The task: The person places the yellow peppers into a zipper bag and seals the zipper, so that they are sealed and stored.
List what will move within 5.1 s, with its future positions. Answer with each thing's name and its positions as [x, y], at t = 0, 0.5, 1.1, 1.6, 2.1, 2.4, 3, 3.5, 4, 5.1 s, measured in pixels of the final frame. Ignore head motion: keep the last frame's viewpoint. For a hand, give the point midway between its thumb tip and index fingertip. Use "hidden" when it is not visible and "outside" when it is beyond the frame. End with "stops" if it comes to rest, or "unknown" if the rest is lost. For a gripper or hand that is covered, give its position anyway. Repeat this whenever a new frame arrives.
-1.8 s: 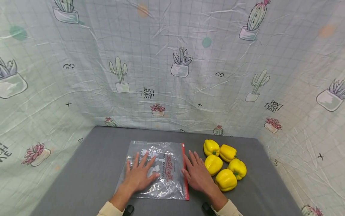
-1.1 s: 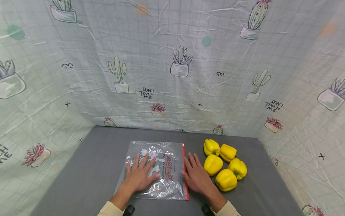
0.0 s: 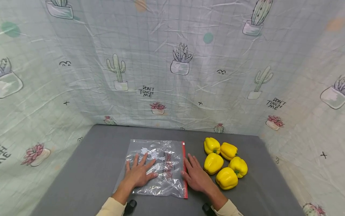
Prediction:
left hand: [154, 167] [151, 165] [150, 164] [151, 164] [152, 164] [152, 166] [153, 167] [153, 169] [157, 171] [162, 171]
right hand: [182, 166] [182, 167] [183, 170] [181, 173] stops

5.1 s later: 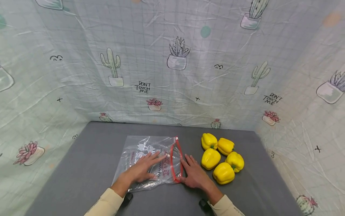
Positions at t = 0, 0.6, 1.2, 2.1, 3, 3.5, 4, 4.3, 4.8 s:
left hand: [159, 168] [162, 168] [166, 163] [167, 159] [165, 157] [165, 160] stops

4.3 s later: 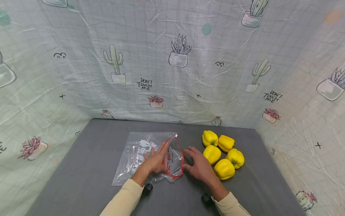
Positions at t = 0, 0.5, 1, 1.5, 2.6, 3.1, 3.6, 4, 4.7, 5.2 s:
yellow bell pepper: [212, 154] [212, 154] [212, 154] [212, 154] [209, 154] [209, 153] [207, 152] [205, 151] [202, 151] [199, 151]
right hand: [183, 159] [194, 152] [204, 148] [211, 151] [210, 155] [210, 155] [208, 153] [206, 152] [203, 151] [200, 152]

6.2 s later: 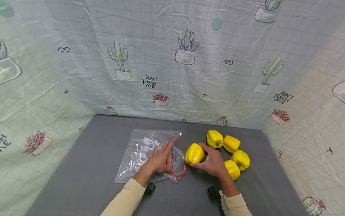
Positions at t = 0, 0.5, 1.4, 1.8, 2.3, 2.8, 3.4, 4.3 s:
yellow bell pepper: [195, 154] [190, 155] [182, 156] [179, 155] [177, 155] [179, 155] [178, 153] [176, 153]
right hand: [193, 155] [189, 156] [182, 156] [179, 156] [177, 155] [178, 154] [176, 153] [178, 151]

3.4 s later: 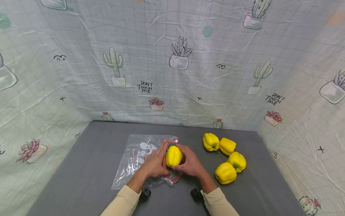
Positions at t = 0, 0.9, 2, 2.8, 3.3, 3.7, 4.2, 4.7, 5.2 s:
yellow bell pepper: [174, 157] [172, 156] [168, 153] [160, 150] [157, 148] [154, 147] stops
right hand: [173, 156] [174, 154] [170, 152] [164, 152] [163, 151] [163, 150] [164, 150] [181, 142] [199, 136]

